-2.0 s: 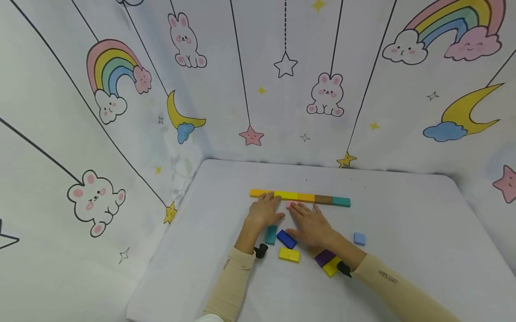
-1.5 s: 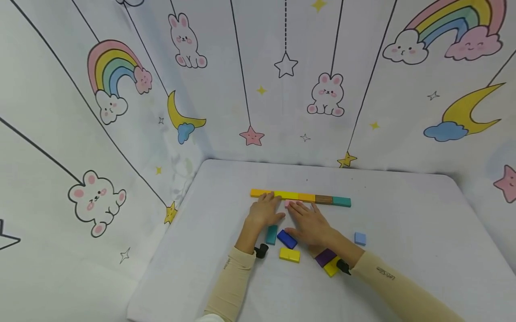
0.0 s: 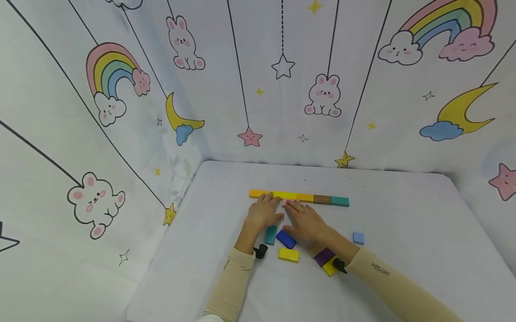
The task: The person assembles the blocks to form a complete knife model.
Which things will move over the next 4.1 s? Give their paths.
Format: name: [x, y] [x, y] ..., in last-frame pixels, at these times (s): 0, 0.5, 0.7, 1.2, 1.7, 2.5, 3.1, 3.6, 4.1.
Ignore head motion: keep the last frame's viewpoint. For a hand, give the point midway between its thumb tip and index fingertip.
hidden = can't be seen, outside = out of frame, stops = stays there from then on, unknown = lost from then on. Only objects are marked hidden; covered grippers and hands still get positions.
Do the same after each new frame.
dark blue rectangular block: [286, 239] [286, 239] [286, 239] [286, 239] [285, 237] [289, 236] [298, 228] [302, 224] [303, 221]
right hand: [286, 217] [285, 225] [283, 231] [281, 246] [278, 257] [283, 256] [291, 246] [297, 241] [298, 237]

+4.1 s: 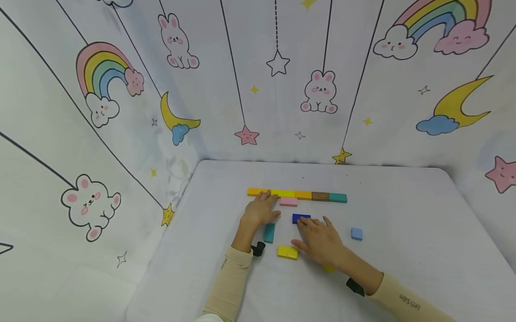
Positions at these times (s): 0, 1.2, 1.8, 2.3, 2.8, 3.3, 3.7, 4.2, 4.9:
dark blue rectangular block: [302, 218] [306, 209] [306, 205] stops
right hand: [297, 234] [302, 223] [303, 220] [302, 218] [303, 216] [302, 215] [302, 211] [307, 223] [314, 254]

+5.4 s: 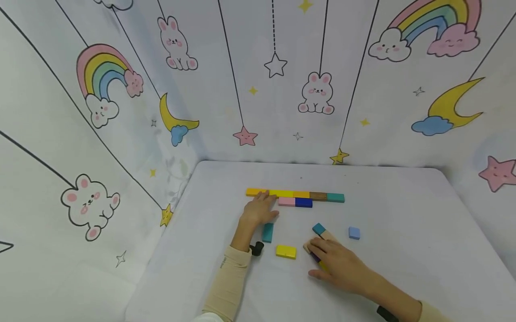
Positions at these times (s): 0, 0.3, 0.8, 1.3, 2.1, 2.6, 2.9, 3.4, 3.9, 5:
plain wooden rectangular block: [309, 246] [307, 245] [301, 238] [299, 229] [300, 218] [302, 216] [303, 216] [309, 215] [316, 213] [321, 208]
right hand: [309, 262] [307, 261] [302, 255] [298, 248] [298, 236] [300, 233] [301, 233] [306, 231] [311, 229] [315, 223]

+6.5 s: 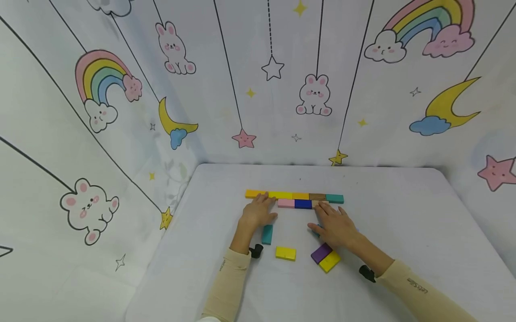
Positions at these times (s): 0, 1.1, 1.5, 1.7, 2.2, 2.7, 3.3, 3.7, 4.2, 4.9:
small teal square block: [314, 232] [314, 232] [317, 230] [316, 230] [320, 226] [323, 221] [329, 216] [333, 214] [336, 210] [335, 208]
right hand: [315, 216] [315, 236] [318, 246] [319, 247] [320, 245] [322, 239] [327, 233] [330, 230] [332, 225] unknown

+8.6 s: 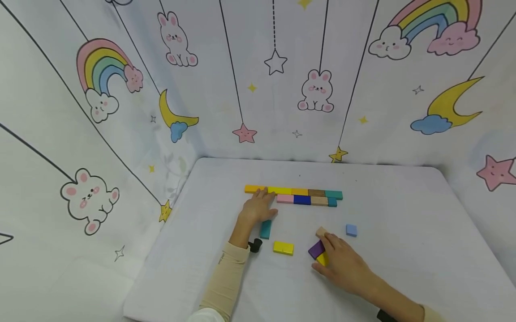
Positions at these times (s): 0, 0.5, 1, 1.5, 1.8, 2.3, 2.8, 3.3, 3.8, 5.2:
plain wooden rectangular block: [324, 235] [314, 231] [305, 228] [297, 224] [293, 220] [290, 214] [287, 210] [285, 206] stops
right hand: [319, 253] [312, 250] [304, 247] [297, 241] [293, 238] [289, 231] [287, 225] [285, 221] [283, 220] [280, 218]

